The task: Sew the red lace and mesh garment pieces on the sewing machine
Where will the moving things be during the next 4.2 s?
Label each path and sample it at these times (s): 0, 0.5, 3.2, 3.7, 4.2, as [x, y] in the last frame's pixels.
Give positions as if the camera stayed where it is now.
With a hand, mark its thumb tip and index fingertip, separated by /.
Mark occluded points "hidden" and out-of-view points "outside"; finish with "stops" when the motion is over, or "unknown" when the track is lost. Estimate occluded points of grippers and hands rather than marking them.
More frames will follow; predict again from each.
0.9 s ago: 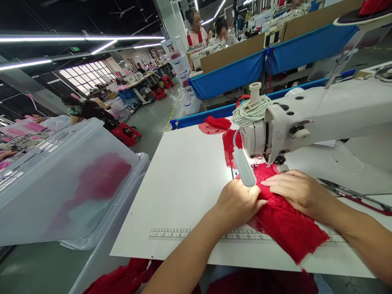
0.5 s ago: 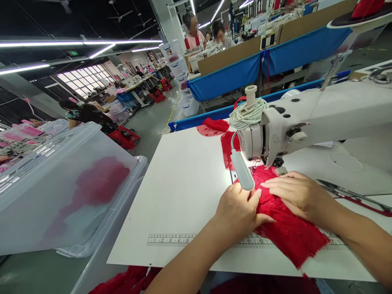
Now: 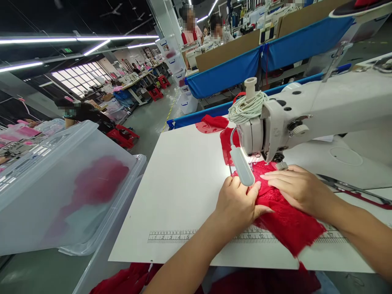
red lace and mesh garment piece: [281, 211] [280, 206] hidden [279, 169] [276, 175]
right hand: [281, 182]/[267, 187] [280, 178]/[263, 181] unknown

